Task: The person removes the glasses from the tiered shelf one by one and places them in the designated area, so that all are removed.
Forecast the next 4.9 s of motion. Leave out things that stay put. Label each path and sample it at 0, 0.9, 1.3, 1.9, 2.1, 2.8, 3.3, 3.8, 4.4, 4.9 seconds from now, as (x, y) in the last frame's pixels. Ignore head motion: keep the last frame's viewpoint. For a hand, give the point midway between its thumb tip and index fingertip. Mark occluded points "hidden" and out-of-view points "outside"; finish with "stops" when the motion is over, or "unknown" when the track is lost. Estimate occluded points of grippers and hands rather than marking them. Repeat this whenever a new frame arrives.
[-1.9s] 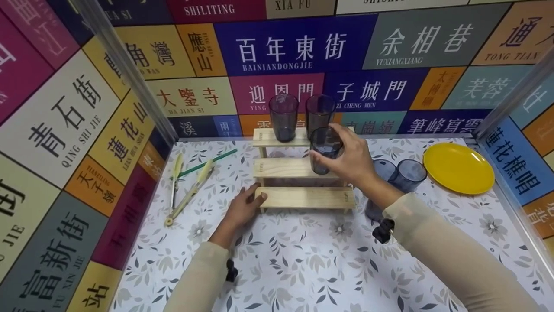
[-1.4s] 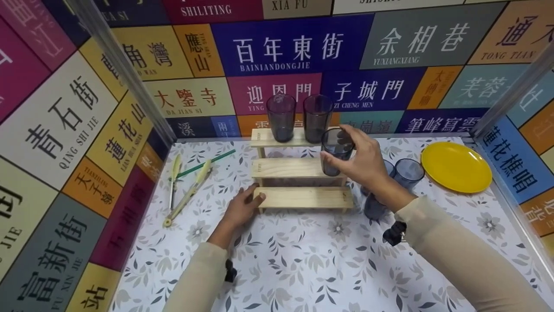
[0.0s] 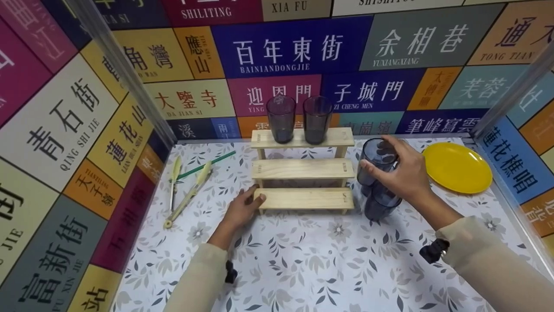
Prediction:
dark translucent glass: (376, 161) (404, 169) (414, 173) (427, 177) (429, 179) (420, 196) (417, 203) (414, 204) stops
right hand: (377, 147) (406, 155) (416, 158) (429, 162) (431, 165) (422, 185) (418, 192) (416, 192) stops

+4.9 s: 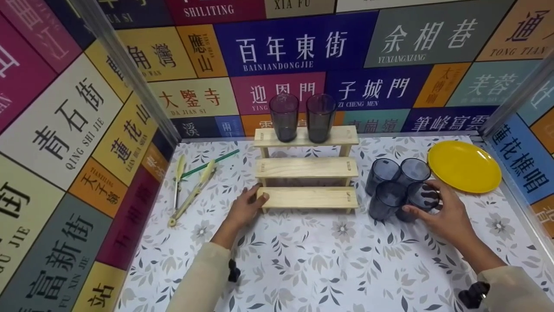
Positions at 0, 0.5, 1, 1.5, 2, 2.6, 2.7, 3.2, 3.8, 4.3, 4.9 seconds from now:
right hand: (418, 192) (424, 185) (418, 149) (386, 126) (359, 115) (333, 106) (329, 104) (319, 102) stops

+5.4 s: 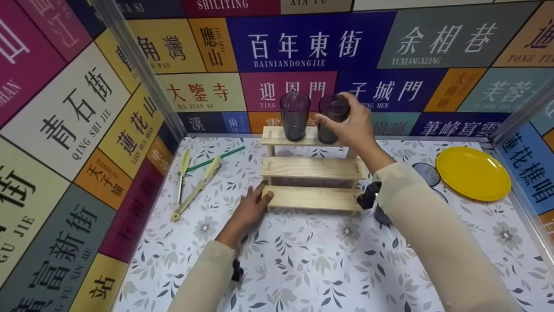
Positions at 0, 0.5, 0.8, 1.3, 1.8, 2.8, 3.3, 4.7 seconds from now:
dark translucent glass: (332, 118) (339, 118) (347, 120) (366, 127) (379, 141) (393, 172) (401, 191) (411, 226)
right hand: (331, 103) (338, 101) (346, 102) (364, 112) (377, 130) (394, 159) (402, 173) (410, 215)

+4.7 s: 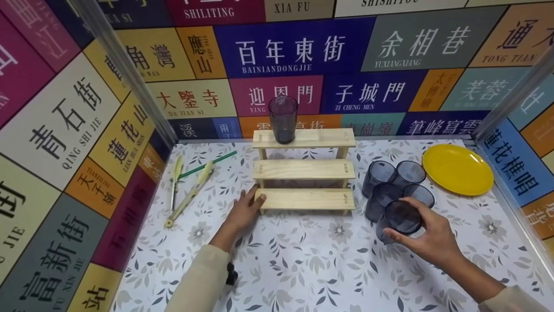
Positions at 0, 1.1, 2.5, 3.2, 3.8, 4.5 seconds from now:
dark translucent glass: (398, 221) (393, 232) (389, 228) (376, 230) stops
right hand: (397, 211) (394, 221) (396, 216) (400, 190) (372, 148) (332, 121)

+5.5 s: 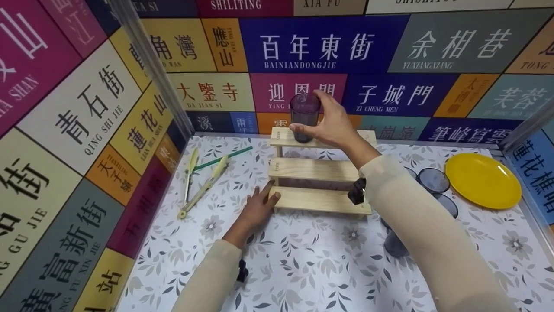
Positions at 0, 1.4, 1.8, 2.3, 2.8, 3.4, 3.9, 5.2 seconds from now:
dark translucent glass: (304, 117) (305, 117) (315, 114) (335, 112) (358, 120) (377, 132) (393, 145) (449, 189)
right hand: (308, 105) (305, 103) (314, 98) (333, 96) (358, 105) (377, 121) (394, 134) (452, 176)

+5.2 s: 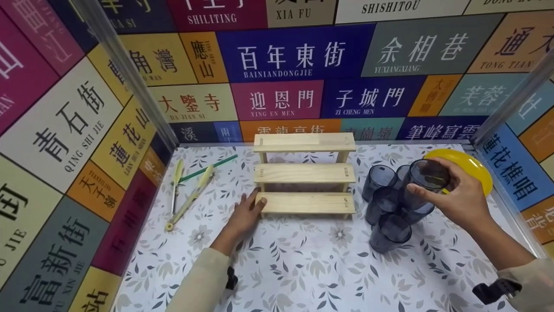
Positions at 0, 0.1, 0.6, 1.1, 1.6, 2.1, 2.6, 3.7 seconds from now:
dark translucent glass: (423, 183) (428, 187) (441, 201) (446, 209) (439, 222) (433, 229) (429, 233) (424, 232)
right hand: (424, 171) (427, 175) (443, 189) (448, 196) (439, 209) (432, 216) (429, 218) (426, 217)

